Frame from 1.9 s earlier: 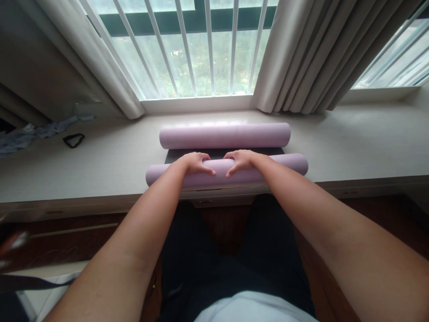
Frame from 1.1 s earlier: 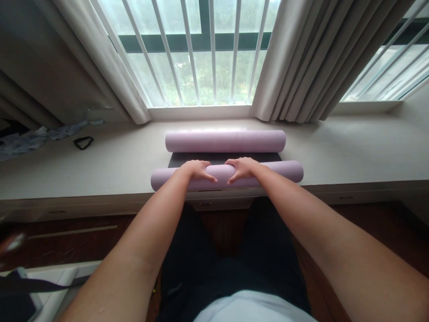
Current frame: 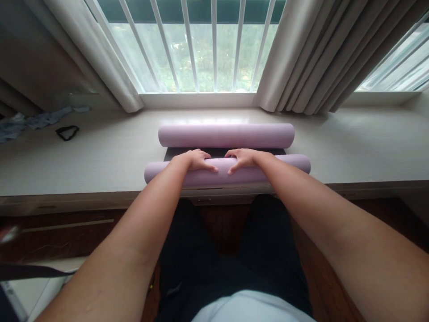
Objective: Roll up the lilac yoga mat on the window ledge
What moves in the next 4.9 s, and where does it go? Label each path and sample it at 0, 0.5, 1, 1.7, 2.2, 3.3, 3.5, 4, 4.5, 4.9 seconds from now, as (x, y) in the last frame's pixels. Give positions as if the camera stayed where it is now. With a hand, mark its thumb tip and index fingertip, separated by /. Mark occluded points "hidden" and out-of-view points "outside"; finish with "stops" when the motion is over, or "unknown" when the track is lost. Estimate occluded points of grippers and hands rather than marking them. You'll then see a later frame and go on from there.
left hand: (215, 171)/(211, 162) (216, 172)/(211, 162) (220, 181)/(210, 166) (216, 173)/(212, 161) (217, 171)/(212, 162) (219, 180)/(210, 169) (218, 177)/(211, 167) (214, 151)/(205, 158) (212, 151)/(204, 157) (212, 156)/(206, 161)
right hand: (229, 174)/(225, 159) (230, 177)/(226, 162) (230, 184)/(227, 163) (230, 178)/(223, 153) (228, 177)/(221, 154) (229, 186)/(226, 166) (229, 182)/(226, 165) (226, 152)/(230, 153) (227, 154)/(228, 148) (226, 160)/(230, 161)

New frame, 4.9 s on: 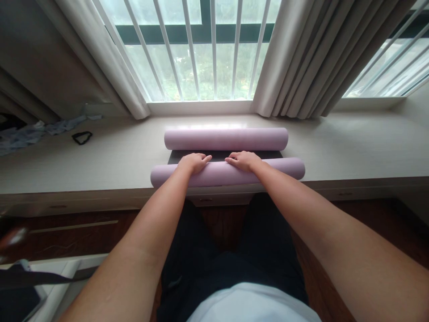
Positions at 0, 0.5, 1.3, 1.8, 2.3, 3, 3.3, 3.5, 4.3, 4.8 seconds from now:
left hand: (212, 156)/(206, 162) (210, 161)/(205, 164) (210, 166)/(204, 172) (208, 180)/(204, 177) (209, 169)/(203, 173) (206, 155)/(205, 152) (206, 153)/(205, 138) (204, 152)/(202, 145) (208, 161)/(203, 167) (208, 167)/(202, 173)
right hand: (225, 159)/(229, 161) (225, 161)/(230, 164) (229, 169)/(235, 170) (231, 183)/(236, 172) (230, 172)/(236, 171) (227, 156)/(228, 156) (226, 153)/(225, 142) (229, 152)/(230, 155) (229, 160)/(233, 166) (231, 167)/(236, 172)

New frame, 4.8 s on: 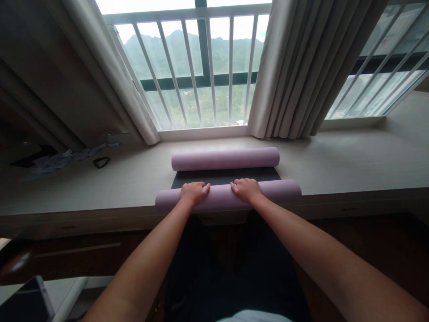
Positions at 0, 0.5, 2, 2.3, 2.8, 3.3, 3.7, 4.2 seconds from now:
left hand: (210, 185)/(205, 190) (208, 197)/(205, 196) (203, 182)/(202, 187) (204, 172)/(203, 179) (205, 172)/(204, 178) (207, 177)/(206, 182) (207, 183)/(205, 190) (205, 198)/(205, 195)
right hand: (231, 184)/(236, 188) (236, 196)/(237, 191) (236, 180)/(239, 187) (233, 172)/(236, 177) (232, 171)/(235, 174) (231, 176)/(235, 179) (233, 181)/(237, 188) (237, 197)/(238, 191)

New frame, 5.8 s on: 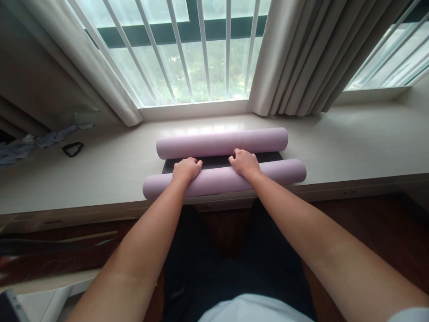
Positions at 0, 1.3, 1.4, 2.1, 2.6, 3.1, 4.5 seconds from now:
lilac yoga mat: (221, 165) (225, 175) (225, 174) (223, 166) (222, 163) (222, 158) (224, 170)
left hand: (201, 161)/(198, 166) (198, 196)/(198, 190) (198, 197)/(198, 191) (194, 170)/(195, 174) (199, 159)/(198, 161) (197, 153)/(198, 155) (204, 174)/(200, 184)
right hand: (232, 156)/(234, 156) (239, 194)/(238, 184) (239, 194)/(239, 185) (237, 167)/(237, 171) (231, 151)/(234, 157) (229, 151)/(232, 153) (233, 176)/(238, 181)

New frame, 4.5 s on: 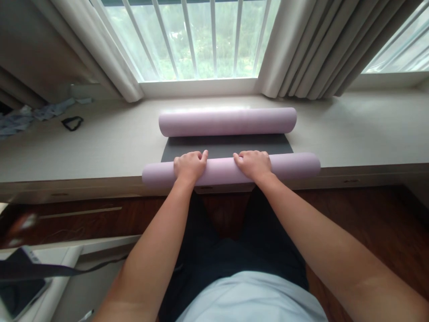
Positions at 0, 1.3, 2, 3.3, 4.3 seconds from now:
left hand: (207, 152)/(202, 163) (202, 175)/(204, 173) (207, 138)/(205, 143) (210, 147)/(207, 150) (208, 171)/(209, 169)
right hand: (236, 155)/(241, 162) (242, 178)/(242, 167) (236, 135)/(240, 142) (238, 150)/(241, 156) (244, 171)/(241, 165)

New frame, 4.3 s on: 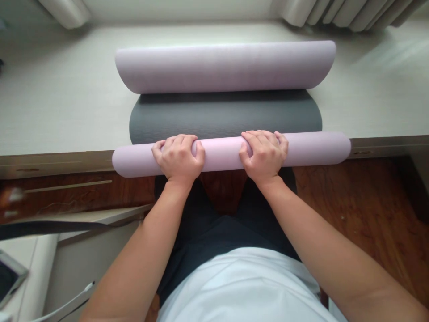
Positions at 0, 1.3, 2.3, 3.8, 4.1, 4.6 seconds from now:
lilac yoga mat: (226, 112) (225, 101) (228, 111) (226, 121) (226, 104) (223, 104)
left hand: (198, 143)/(199, 141) (196, 86)/(195, 92) (199, 122)/(196, 132) (197, 142)/(195, 141) (198, 108)/(196, 118) (202, 103)/(199, 102)
right hand: (245, 144)/(241, 135) (229, 80)/(233, 91) (231, 120)/(238, 127) (243, 141)/(238, 133) (236, 105)/(239, 119) (227, 92)/(235, 92)

